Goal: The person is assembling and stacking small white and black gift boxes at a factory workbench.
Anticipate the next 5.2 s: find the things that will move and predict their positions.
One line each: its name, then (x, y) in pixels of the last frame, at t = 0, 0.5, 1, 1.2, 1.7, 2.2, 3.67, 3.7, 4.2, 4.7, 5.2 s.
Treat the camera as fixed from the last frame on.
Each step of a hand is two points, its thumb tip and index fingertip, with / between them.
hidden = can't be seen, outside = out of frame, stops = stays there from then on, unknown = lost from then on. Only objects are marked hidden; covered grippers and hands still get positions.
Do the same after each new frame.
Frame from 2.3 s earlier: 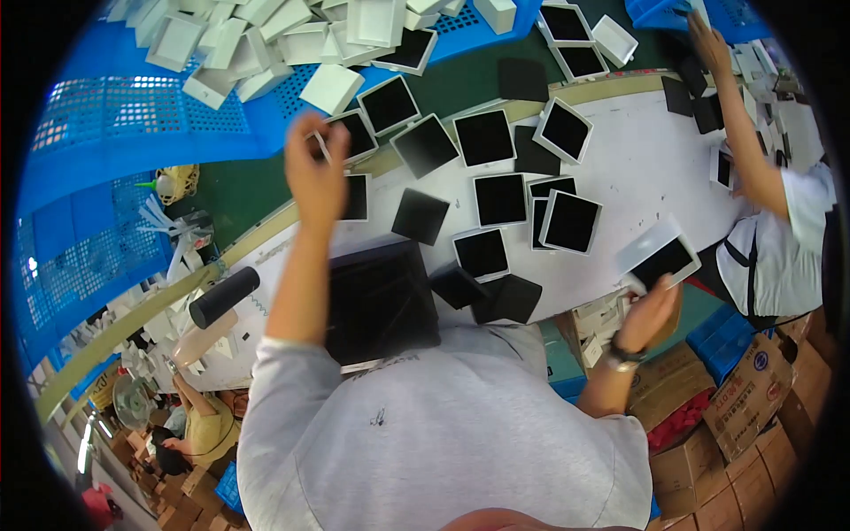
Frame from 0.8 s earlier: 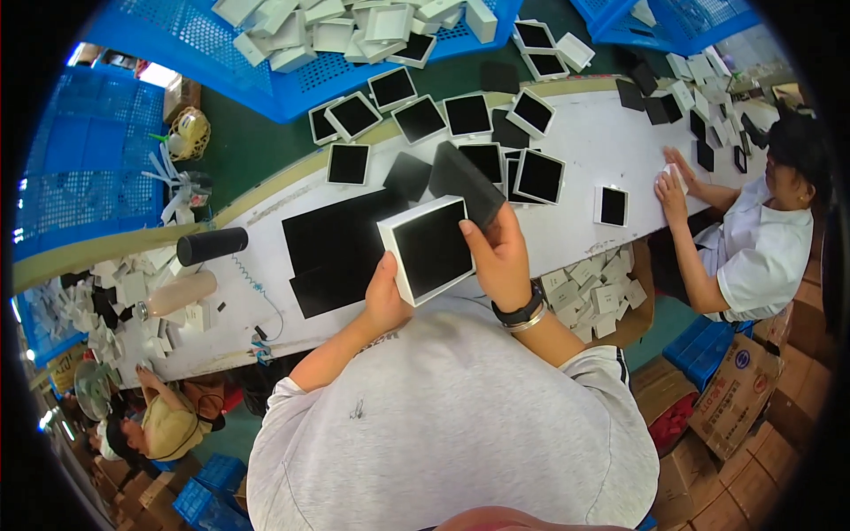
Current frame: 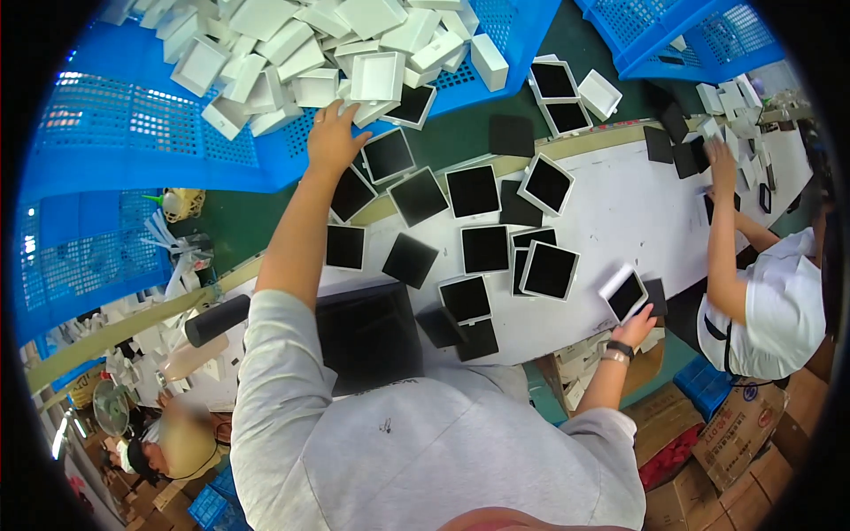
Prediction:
white box tray with black insert: (624, 293) (604, 224) stops
white box tray: (372, 109) (397, 256) (389, 347) (395, 343) (428, 350) (640, 259) (620, 253) stops
black foam square: (655, 297) (438, 264) (390, 347) (398, 360) (427, 355) (641, 261) (621, 254) stops
white box tray: (377, 77) (377, 77) (377, 77) (377, 77) (377, 77) (391, 139) (346, 350) (346, 351) (327, 359) (404, 410) (424, 405)
black foam square: (477, 340) (477, 340) (477, 340) (477, 340) (477, 340) (477, 340) (474, 336) (470, 340) (475, 352) (415, 434) (420, 420)
left hand: (361, 131)/(349, 113) (386, 294)/(385, 285) (385, 392)/(346, 360) (381, 374)/(356, 341) (411, 354)/(406, 332) (407, 152)/(363, 114) (334, 356)/(335, 332) (333, 356)/(335, 333) (324, 363)/(320, 341) (374, 416)/(371, 364) (395, 412)/(377, 358)
right hand: (651, 304)/(653, 301) (475, 297)/(455, 269) (401, 395)/(394, 351) (421, 404)/(417, 359) (443, 350)/(453, 323) (630, 279)/(631, 272) (473, 336)/(493, 320) (474, 337)/(493, 321) (478, 346)/(496, 334) (418, 436)/(397, 434) (435, 414)/(451, 364)

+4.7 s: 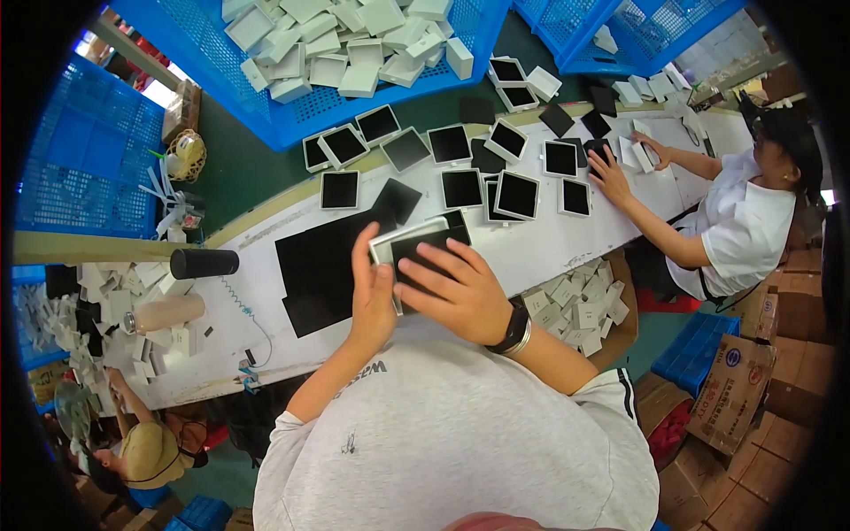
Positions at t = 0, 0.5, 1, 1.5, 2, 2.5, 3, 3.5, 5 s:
white box tray: (412, 256) (428, 272) (432, 263) (421, 256) (459, 273) (556, 244) stops
black foam square: (428, 263) (428, 276) (429, 267) (420, 258) (458, 279) (556, 244) stops
white box tray: hidden hidden hidden hidden hidden hidden hidden (379, 74) (356, 288)
left hand: (382, 263)/(378, 226) (400, 274)/(381, 230) (419, 286)/(395, 229) (404, 266)/(394, 231) (451, 253)/(445, 228) (353, 269)/(340, 216) (352, 259)/(337, 244) (325, 272)/(289, 253) (342, 288)/(312, 266)
right hand: (423, 302)/(404, 290) (439, 278)/(450, 227) (450, 250)/(453, 232) (437, 278)/(446, 250) (481, 300)/(488, 283) (517, 203)/(522, 205) (375, 86)/(368, 77) (395, 86)/(388, 71) (387, 303)/(386, 281)

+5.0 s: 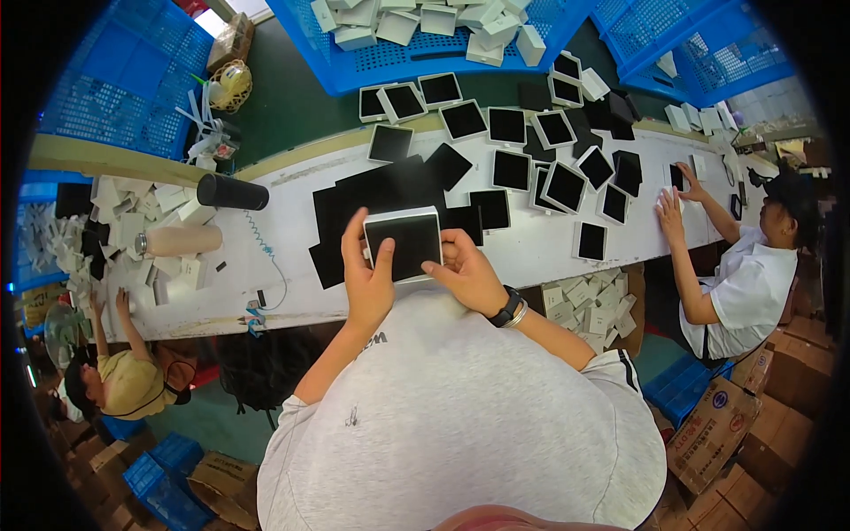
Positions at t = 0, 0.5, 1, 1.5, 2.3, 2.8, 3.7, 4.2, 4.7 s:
white box tray: (402, 243) (410, 249) (435, 226) (442, 253) (638, 215) (639, 205) (639, 205) hidden hidden
black foam square: (404, 247) (414, 256) (434, 228) (441, 261) (643, 214) (642, 206) (642, 206) hidden hidden
white box tray: hidden hidden hidden hidden hidden (437, 17) (442, 183) (449, 214) (618, 221)
black foam square: hidden hidden hidden hidden hidden hidden (442, 190) (449, 216) (621, 229)
left hand: (388, 241)/(359, 212) (394, 231)/(389, 218) (422, 221)/(409, 179) (421, 260)/(418, 212) (361, 237)/(325, 204) (409, 234)/(388, 213) (417, 172)/(402, 157) (431, 232)/(422, 186) (397, 176)/(373, 145)
right hand: (428, 264)/(429, 242) (421, 231)/(432, 220) (444, 215)/(453, 197) (446, 267)/(460, 242) (634, 214)/(653, 222) (416, 42)/(433, 30) (447, 204)/(458, 156) (467, 198)/(467, 190) (619, 231)/(609, 231)

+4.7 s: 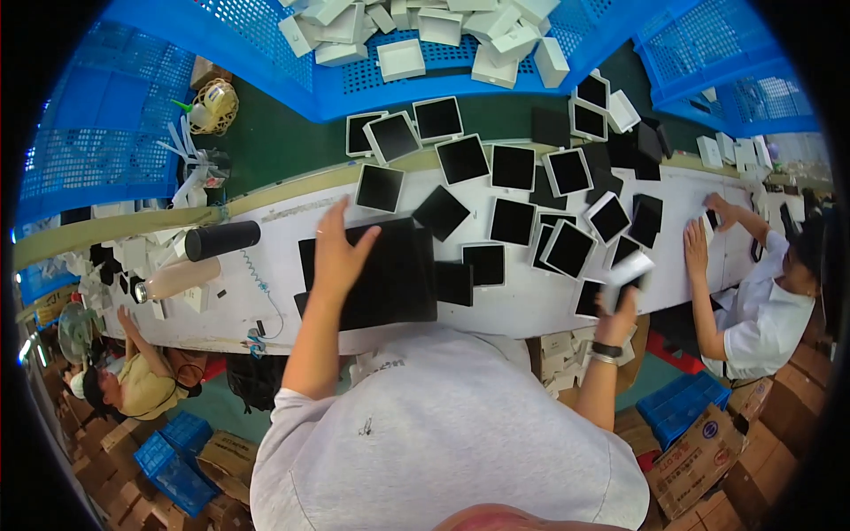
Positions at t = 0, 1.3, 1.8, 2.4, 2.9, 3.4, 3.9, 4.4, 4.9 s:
white box tray: (401, 60) (412, 215) (402, 269) (393, 312) (372, 299) (375, 321) (428, 314) (516, 326) (620, 265)
black foam square: hidden (335, 232) (346, 268) (345, 283) (360, 307) (376, 322) (428, 313) (519, 327) (621, 266)
black foam square: hidden (375, 283) (396, 271) (426, 254) (414, 323) (470, 270) (474, 283) (555, 311) (632, 307)
left hand: (381, 238)/(355, 202) (319, 242)/(326, 223) (361, 275)/(345, 262) (329, 286)/(329, 261) (365, 312)/(347, 280) (367, 316)/(344, 287) (421, 338)/(403, 280) (458, 340)/(461, 279) (470, 106)/(473, 80)
right hand: (625, 292)/(615, 287) (418, 258)/(419, 250) (412, 296)/(417, 284) (408, 308)/(407, 302) (422, 322)/(433, 275) (474, 276)/(467, 254) (450, 305)/(469, 280) (539, 316)/(554, 305) (630, 298)/(632, 299)

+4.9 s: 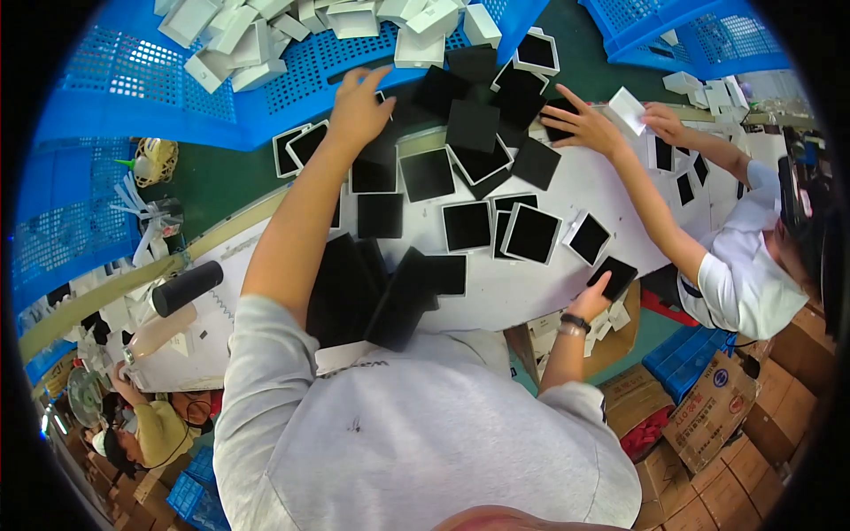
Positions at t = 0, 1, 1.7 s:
black foam square: (612, 277) (384, 294) (400, 325)
white box tray: hidden (375, 284) (399, 319)
left hand: (390, 100)/(388, 72) (378, 336)/(328, 287) (366, 331)/(362, 293)
right hand: (608, 269)/(612, 268) (391, 287)/(417, 226) (407, 348)/(435, 268)

